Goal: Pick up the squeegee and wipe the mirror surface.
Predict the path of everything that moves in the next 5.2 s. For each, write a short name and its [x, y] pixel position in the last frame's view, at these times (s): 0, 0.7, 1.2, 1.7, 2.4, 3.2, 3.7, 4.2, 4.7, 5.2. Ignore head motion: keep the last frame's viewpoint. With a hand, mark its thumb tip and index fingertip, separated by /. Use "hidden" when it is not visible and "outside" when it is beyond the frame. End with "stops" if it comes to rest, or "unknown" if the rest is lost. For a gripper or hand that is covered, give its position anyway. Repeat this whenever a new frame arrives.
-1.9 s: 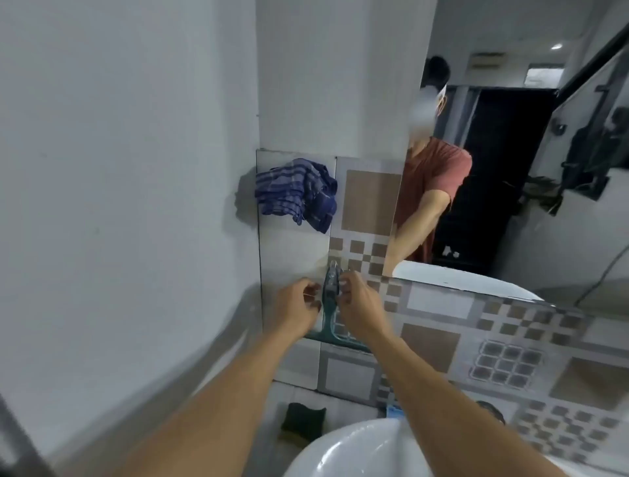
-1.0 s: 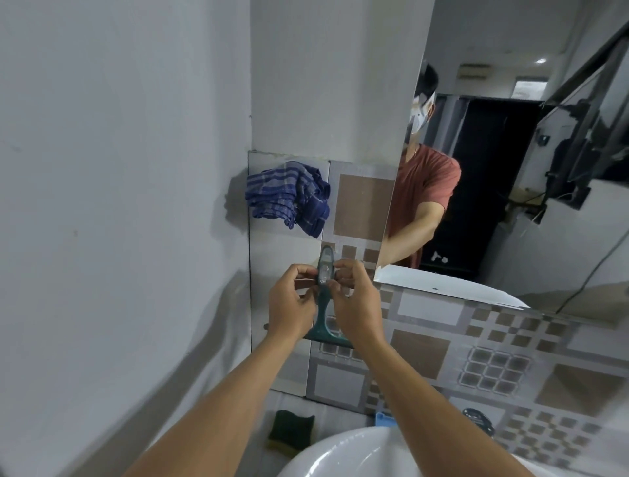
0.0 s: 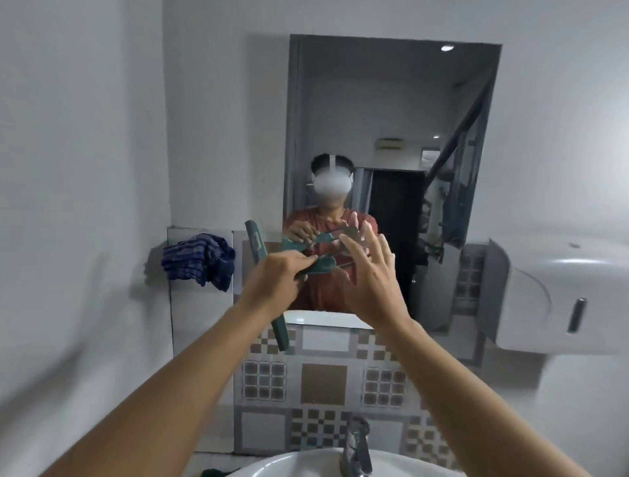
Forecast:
teal squeegee: [313, 266] [331, 152] [319, 103] [316, 105] [356, 99] [418, 101] [443, 97] [448, 98] [452, 104] [445, 126]
left hand: [301, 272]/[315, 253] [321, 255]/[322, 244] [328, 234]/[323, 197] [326, 238]/[322, 198] [327, 241]/[322, 196] [328, 240]/[322, 197] [327, 243]/[322, 199] [326, 243]/[322, 199] [322, 243]/[321, 202] [319, 258]/[318, 213]
right hand: [332, 267]/[341, 236] [363, 166]/[361, 147] [348, 106]/[342, 86] [346, 99]/[329, 87] [389, 102]/[376, 84] [453, 115]/[445, 93] [469, 119]/[468, 92] [473, 126]/[472, 98] [473, 140]/[470, 116] [440, 160]/[449, 133]

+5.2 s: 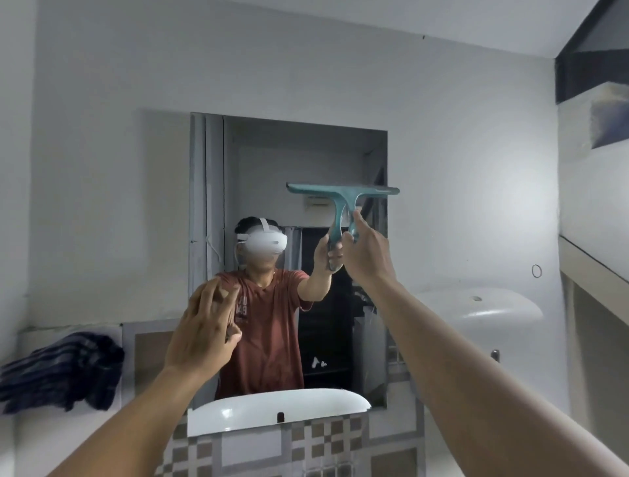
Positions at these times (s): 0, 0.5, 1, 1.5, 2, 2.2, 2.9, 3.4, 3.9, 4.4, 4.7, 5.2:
teal squeegee: [350, 199] [314, 224] [266, 227] [249, 236] [270, 240] [274, 240] [311, 237] [343, 238] [348, 251] [339, 269] [315, 285] [276, 309]
left hand: [235, 344]/[231, 291] [233, 354]/[227, 301] [224, 359]/[225, 302] [227, 368]/[219, 309] [230, 350]/[215, 309] [216, 303]/[212, 283] [227, 256]/[224, 216] [223, 261]/[225, 218] [233, 266]/[232, 217] [227, 264]/[235, 214] [224, 256]/[235, 210] [220, 251]/[234, 205]
right hand: [350, 230]/[355, 205] [289, 252]/[316, 232] [249, 262]/[274, 236] [266, 276]/[263, 243] [307, 264]/[289, 235] [308, 252]/[294, 232] [341, 252]/[330, 231] [369, 258]/[360, 237] [362, 284]/[361, 257] [332, 298]/[346, 276] [297, 315]/[320, 293] [241, 346]/[269, 321]

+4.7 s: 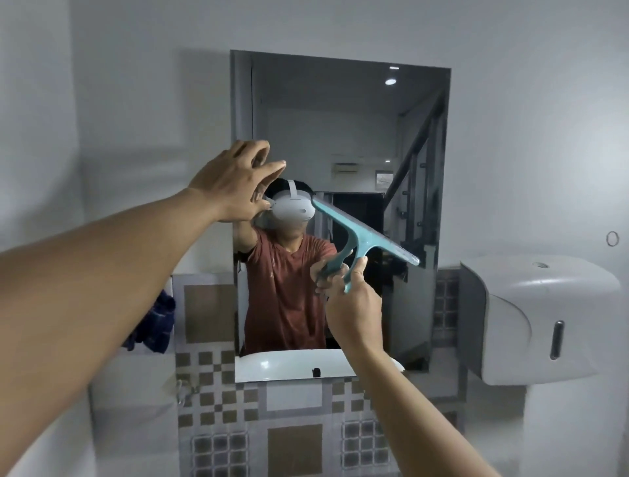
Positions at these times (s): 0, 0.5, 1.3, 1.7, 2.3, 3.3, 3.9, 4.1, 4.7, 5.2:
teal squeegee: [363, 243] [322, 266] [301, 269] [288, 274] [338, 269] [406, 260] [401, 290] [390, 295] [314, 310] [298, 319]
left hand: [268, 210]/[279, 161] [263, 205]/[277, 156] [263, 203]/[277, 155] [266, 205]/[278, 154] [274, 223]/[282, 174] [274, 245]/[276, 196] [274, 246]/[278, 198] [273, 245]/[278, 199] [266, 231]/[275, 194] [267, 230]/[276, 194]
right hand: [344, 273]/[367, 252] [287, 300]/[313, 278] [281, 316]/[306, 280] [312, 314]/[302, 277] [392, 290]/[360, 257] [439, 297]/[427, 261] [398, 331]/[410, 298] [374, 331]/[396, 303] [285, 352]/[316, 319] [312, 358]/[311, 320]

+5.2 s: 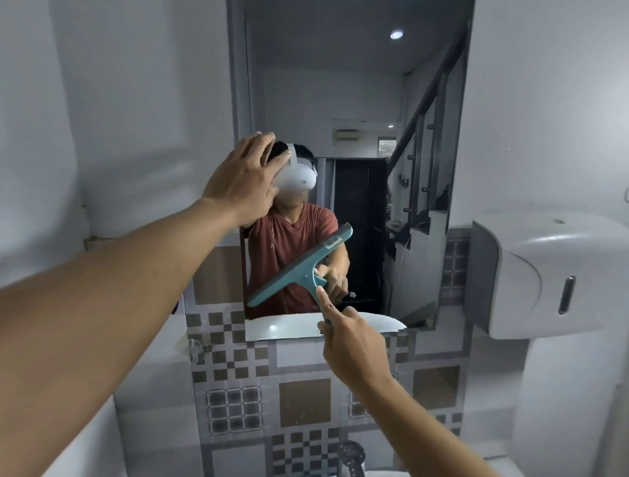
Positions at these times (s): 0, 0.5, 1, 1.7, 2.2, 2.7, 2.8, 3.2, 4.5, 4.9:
teal squeegee: [308, 278] [363, 271] [388, 276] [408, 298] [399, 313] [396, 313] [395, 314] [364, 327] [298, 352] [303, 360]
left hand: [273, 188]/[281, 149] [285, 208]/[289, 163] [291, 243]/[300, 198] [289, 244]/[299, 200] [292, 245]/[298, 201] [293, 244]/[298, 199] [293, 243]/[299, 199] [290, 237]/[297, 198] [287, 235]/[297, 195] [286, 241]/[293, 200]
right hand: [323, 316]/[321, 279] [398, 307]/[385, 271] [414, 310]/[407, 277] [421, 340]/[422, 305] [388, 355]/[407, 322] [382, 352]/[400, 316] [377, 348]/[397, 316] [337, 351]/[364, 328] [280, 399]/[301, 358] [303, 417]/[312, 363]

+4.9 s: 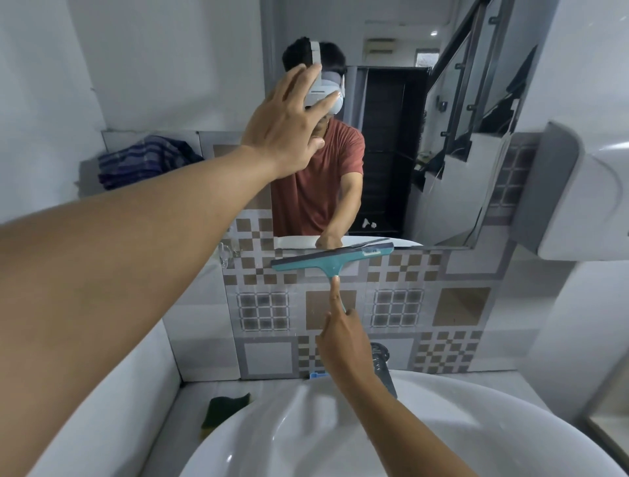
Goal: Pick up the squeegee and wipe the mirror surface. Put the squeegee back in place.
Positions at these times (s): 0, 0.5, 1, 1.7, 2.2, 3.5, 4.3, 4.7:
teal squeegee: [332, 269] [343, 276] [388, 289] [388, 318] [361, 327] [205, 290] [218, 294] [200, 269]
left hand: [319, 139]/[329, 87] [324, 146]/[331, 97] [368, 279]/[385, 263] [374, 306]/[380, 294] [358, 263]/[363, 229] [217, 265]/[212, 235] [228, 289]/[222, 260] [190, 233]/[190, 232]
right hand: [330, 319]/[341, 272] [345, 316]/[342, 307] [395, 317]/[395, 289] [423, 285]/[419, 264] [372, 219]/[379, 189] [228, 254]/[219, 228] [237, 276]/[227, 253] [216, 215]/[214, 197]

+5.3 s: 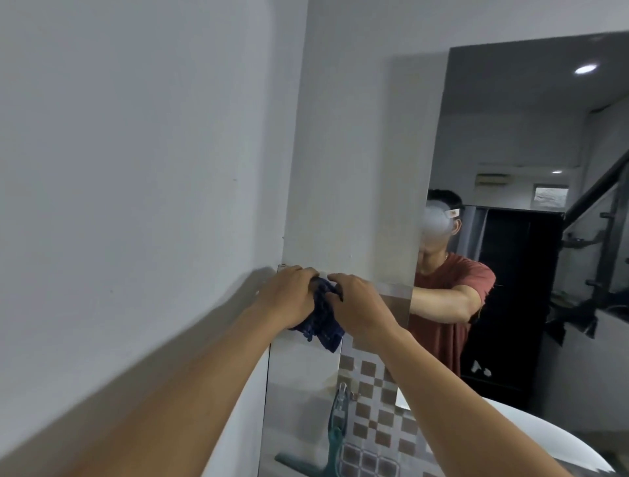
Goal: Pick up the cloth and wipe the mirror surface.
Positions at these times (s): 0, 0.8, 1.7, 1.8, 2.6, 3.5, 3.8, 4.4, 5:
blue plaid cloth: [318, 313] [317, 308] [438, 307] [471, 306] [575, 256] [602, 123] [547, 95] [509, 117] [501, 90]
left hand: [309, 282]/[316, 278] [306, 280]/[314, 271] [443, 256]/[439, 263] [470, 257]/[477, 253] [594, 181]/[571, 188] [510, 178]/[495, 162] [500, 257]/[480, 214] [500, 278]/[484, 224] [493, 268]/[476, 221]
right hand: [331, 289]/[326, 286] [331, 297]/[329, 290] [471, 258]/[455, 259] [503, 248]/[487, 243] outside [610, 136]/outside [555, 107]/[563, 39] [459, 134]/[464, 91] [458, 99]/[455, 63]

